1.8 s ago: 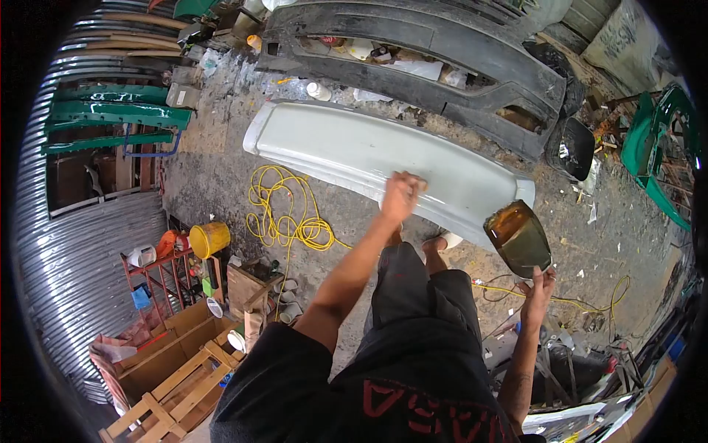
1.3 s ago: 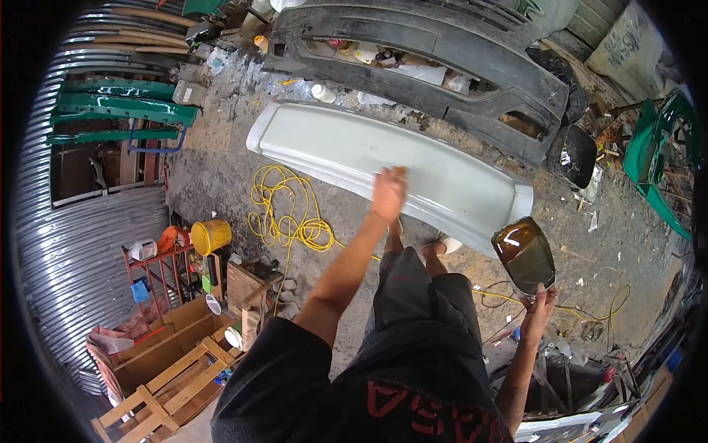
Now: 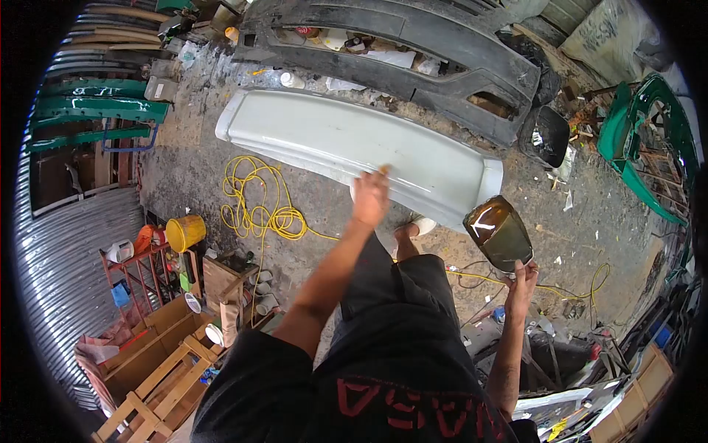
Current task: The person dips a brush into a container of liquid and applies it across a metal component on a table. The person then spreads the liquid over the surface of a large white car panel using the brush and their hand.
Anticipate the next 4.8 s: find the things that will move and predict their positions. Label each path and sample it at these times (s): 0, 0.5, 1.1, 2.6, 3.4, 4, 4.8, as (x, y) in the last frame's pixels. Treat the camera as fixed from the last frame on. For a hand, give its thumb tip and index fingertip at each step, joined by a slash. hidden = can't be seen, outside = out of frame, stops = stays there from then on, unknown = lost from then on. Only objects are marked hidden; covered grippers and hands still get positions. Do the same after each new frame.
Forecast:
small wooden-handled paintbrush: (378, 174) (330, 162) (391, 187) (455, 224) (411, 203) (458, 222) (458, 239)
cut-open metal can of amber liquid: (498, 234) (493, 251) (496, 260) (535, 203) (530, 201) stops
left hand: (383, 190)/(385, 176) (336, 166)/(337, 161) (388, 193)/(393, 186) (455, 239)/(455, 224) (414, 223)/(410, 210) (451, 233)/(453, 224) (456, 251)/(456, 241)
right hand: (521, 263)/(527, 257) (508, 283)/(516, 279) (512, 293)/(517, 291) (561, 230)/(556, 220) (557, 227)/(551, 214) stops

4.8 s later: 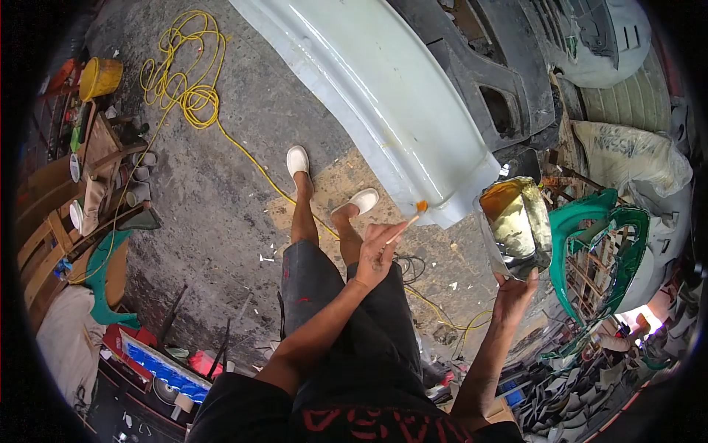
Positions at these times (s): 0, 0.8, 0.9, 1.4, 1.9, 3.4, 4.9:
small wooden-handled paintbrush: (407, 224) (364, 155) (386, 182) (349, 128) (370, 153) (362, 164) (341, 120)
cut-open metal can of amber liquid: (515, 227) (515, 227) (514, 225) (518, 216) (532, 222) (527, 222) (535, 212)
left hand: (397, 238)/(404, 225) (356, 177)/(360, 162) (374, 201)/(378, 187) (337, 149)/(339, 134) (357, 162)/(364, 151) (359, 178)/(363, 168) (327, 127)/(335, 117)
right hand: (537, 273)/(529, 253) (537, 273)/(527, 252) (536, 271)/(527, 250) (542, 265)/(531, 245) (555, 274)/(545, 253) (553, 265)/(542, 245) (560, 262)/(552, 239)

